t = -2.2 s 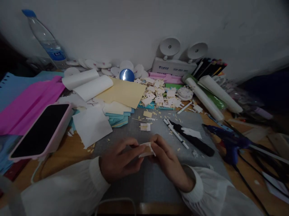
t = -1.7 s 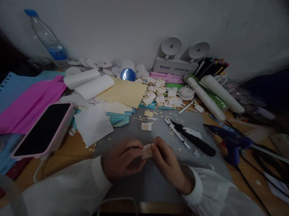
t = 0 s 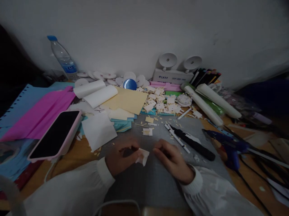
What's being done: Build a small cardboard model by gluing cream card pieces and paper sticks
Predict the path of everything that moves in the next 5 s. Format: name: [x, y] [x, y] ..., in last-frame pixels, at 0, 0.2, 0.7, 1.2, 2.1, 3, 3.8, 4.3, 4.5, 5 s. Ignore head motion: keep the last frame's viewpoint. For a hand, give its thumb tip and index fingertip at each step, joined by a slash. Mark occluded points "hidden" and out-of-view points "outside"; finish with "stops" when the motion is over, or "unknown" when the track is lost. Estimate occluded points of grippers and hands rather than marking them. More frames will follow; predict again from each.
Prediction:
small cream card assembly: [143, 157] [141, 153] [143, 154] [142, 154] [146, 157] [150, 153] stops
left hand: [141, 150]/[139, 153] [139, 146]/[138, 149] [140, 147]/[138, 152] [139, 146]/[137, 151] [142, 150]/[142, 154] [139, 142]/[139, 145] [140, 145]/[140, 147] [140, 143]/[138, 147] [139, 140]/[136, 146] [134, 135]/[129, 152]
right hand: [153, 149]/[157, 156] [159, 144]/[163, 154] [148, 155]/[150, 152] [161, 141]/[162, 156] [149, 153]/[151, 155] [154, 148]/[156, 151] stops

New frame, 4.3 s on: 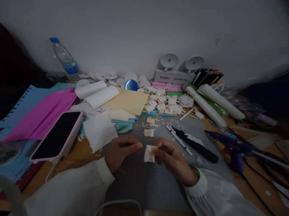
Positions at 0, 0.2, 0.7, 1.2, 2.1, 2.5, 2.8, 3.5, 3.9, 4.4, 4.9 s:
left hand: [142, 144]/[139, 149] [140, 141]/[137, 148] [135, 136]/[130, 153] [139, 140]/[141, 144] [138, 140]/[139, 142] [135, 137]/[137, 144] [138, 137]/[137, 144] [137, 137]/[137, 140] [137, 139]/[135, 144] [135, 135]/[129, 147] [135, 133]/[133, 144]

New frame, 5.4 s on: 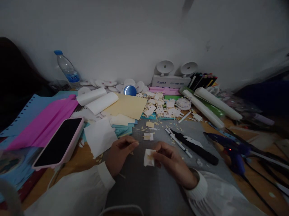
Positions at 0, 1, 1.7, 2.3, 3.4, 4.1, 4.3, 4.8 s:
left hand: [138, 142]/[135, 147] [131, 136]/[129, 150] [135, 138]/[134, 141] [140, 147]/[132, 153] [136, 141]/[133, 141] [130, 144]/[132, 148] [131, 142]/[132, 148] [132, 137]/[134, 138]
right hand: [153, 152]/[156, 156] [154, 152]/[156, 156] [154, 151]/[156, 156] [154, 150]/[156, 155] [155, 150]/[158, 155] [157, 150]/[159, 155] stops

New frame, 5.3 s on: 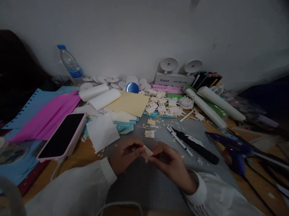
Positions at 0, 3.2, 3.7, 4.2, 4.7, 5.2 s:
small cream card assembly: [147, 152] [148, 150] [148, 150] [150, 147] [146, 153] [147, 151]
right hand: [149, 157]/[153, 156] [151, 148]/[151, 145] [152, 148]/[151, 146] [154, 149]/[153, 149] [156, 158]/[151, 157] [151, 157]/[151, 143]

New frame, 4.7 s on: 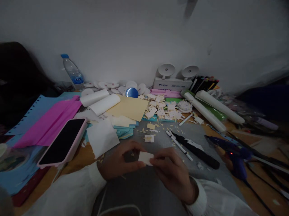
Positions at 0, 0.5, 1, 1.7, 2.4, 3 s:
small cream card assembly: [146, 158] [147, 157] [148, 159] [146, 155] [142, 163] [142, 163]
left hand: [145, 164]/[145, 154] [144, 166]/[146, 149] [144, 169]/[148, 151] [143, 155]/[143, 162] [145, 162]/[141, 166] [145, 162]/[143, 166]
right hand: [156, 164]/[151, 162] [151, 162]/[150, 148] [156, 153]/[156, 158] [153, 156]/[154, 156] [146, 161]/[148, 162] [147, 161]/[149, 162]

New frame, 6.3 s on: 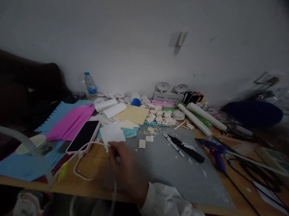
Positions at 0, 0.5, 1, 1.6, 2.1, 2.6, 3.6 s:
small cream card assembly: [142, 144] [142, 144] [142, 144] [142, 144] [150, 144] [149, 144] [150, 148]
white charging cable: [103, 144] [53, 203] [80, 162] stops
right hand: [110, 151]/[107, 144] [60, 211]/[56, 209] [120, 198]/[116, 201] [157, 133]/[157, 134] [154, 142]/[153, 142] [152, 142]/[152, 142] [183, 144]/[186, 133]

